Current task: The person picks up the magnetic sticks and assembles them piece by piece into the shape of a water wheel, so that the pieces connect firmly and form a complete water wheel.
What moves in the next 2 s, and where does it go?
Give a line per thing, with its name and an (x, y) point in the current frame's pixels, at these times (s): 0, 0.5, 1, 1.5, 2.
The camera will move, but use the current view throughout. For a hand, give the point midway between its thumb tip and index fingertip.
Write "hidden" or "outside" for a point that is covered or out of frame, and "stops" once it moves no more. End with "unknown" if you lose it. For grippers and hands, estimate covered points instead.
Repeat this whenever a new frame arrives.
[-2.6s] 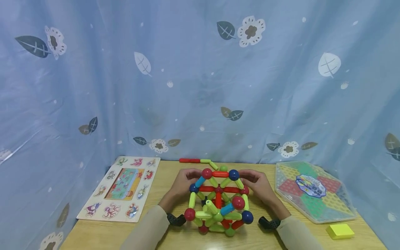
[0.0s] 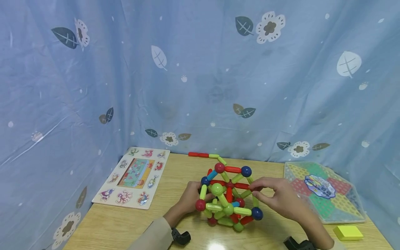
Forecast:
right hand: (251, 193) (236, 208) (237, 210) (237, 208) (238, 204)

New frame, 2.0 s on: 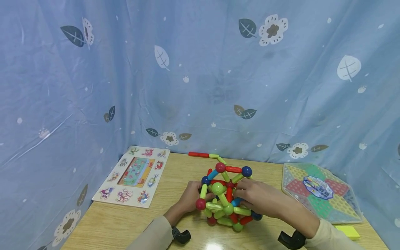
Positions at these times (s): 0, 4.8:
magnetic stick water wheel structure: (229, 197) (250, 197)
blue magnetic stick: (236, 202) (266, 202)
red magnetic stick: (209, 172) (225, 194)
left hand: (215, 197) (227, 193)

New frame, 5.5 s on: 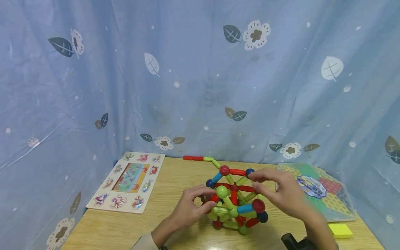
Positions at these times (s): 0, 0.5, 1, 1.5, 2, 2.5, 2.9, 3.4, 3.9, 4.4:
magnetic stick water wheel structure: (236, 200) (234, 199) (222, 200) (222, 200) (220, 198) (217, 196) (217, 196) (217, 194) (216, 194) (222, 199)
red magnetic ball: (259, 206) (259, 206) (259, 206) (259, 206) (259, 206) (259, 206) (259, 206) (238, 197) (231, 192) (232, 194)
lime green magnetic stick: (216, 164) (216, 164) (216, 164) (216, 164) (216, 162) (232, 168) (248, 173) (244, 193) (238, 198) (236, 200)
red magnetic stick: (214, 199) (212, 198) (197, 199) stops
left hand: (218, 200) (220, 199) (201, 191) (204, 197) (203, 195) (180, 173) (221, 187) (240, 200) (235, 196) (225, 181)
right hand: (252, 182) (255, 194) (240, 196) (228, 163) (218, 163) (234, 175) (247, 172) (245, 191) (239, 197) (242, 195)

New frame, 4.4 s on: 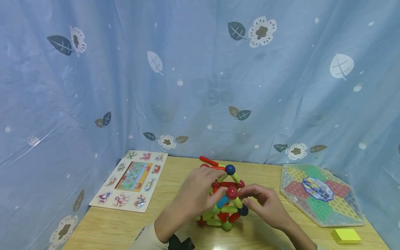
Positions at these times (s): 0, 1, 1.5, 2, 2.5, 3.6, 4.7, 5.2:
lime green magnetic stick: (222, 166) (222, 166) (225, 167) (246, 176) hidden (237, 184) stops
red magnetic stick: (214, 164) (214, 164) (217, 164) (239, 173) (234, 182) hidden hidden hidden
red magnetic stick: (204, 159) (204, 159) (207, 160) (228, 168) hidden hidden hidden hidden
left hand: (226, 182) (203, 196) (203, 195) (204, 194) (203, 195) (204, 197) (204, 197) (207, 185)
right hand: (244, 196) (228, 165) (225, 170) (248, 176) (249, 177) (241, 181) (240, 182) (233, 189)

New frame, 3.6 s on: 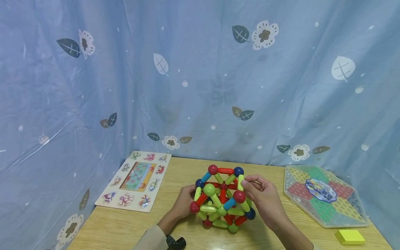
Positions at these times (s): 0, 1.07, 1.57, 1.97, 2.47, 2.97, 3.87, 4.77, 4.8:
green magnetic ball: (209, 190) (209, 190) (209, 190) (209, 190) (209, 190) (209, 189) (210, 195) (213, 197) (213, 197)
red magnetic stick: hidden hidden hidden hidden (256, 182) (235, 182) (224, 195) (228, 197) (228, 197)
left hand: (208, 197) (207, 197) (210, 185) (214, 186) (200, 177) (214, 187) (219, 197) (222, 199) (222, 199)
right hand: (245, 181) (243, 182) (237, 189) unknown

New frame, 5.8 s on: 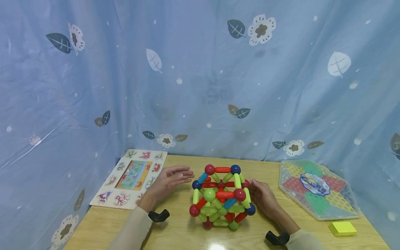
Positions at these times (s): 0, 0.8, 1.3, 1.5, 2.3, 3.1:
red magnetic stick: hidden (198, 176) (199, 178) (206, 181) (209, 180) (210, 180)
left hand: (188, 173) (203, 178) (200, 176) (206, 179) (204, 181) unknown

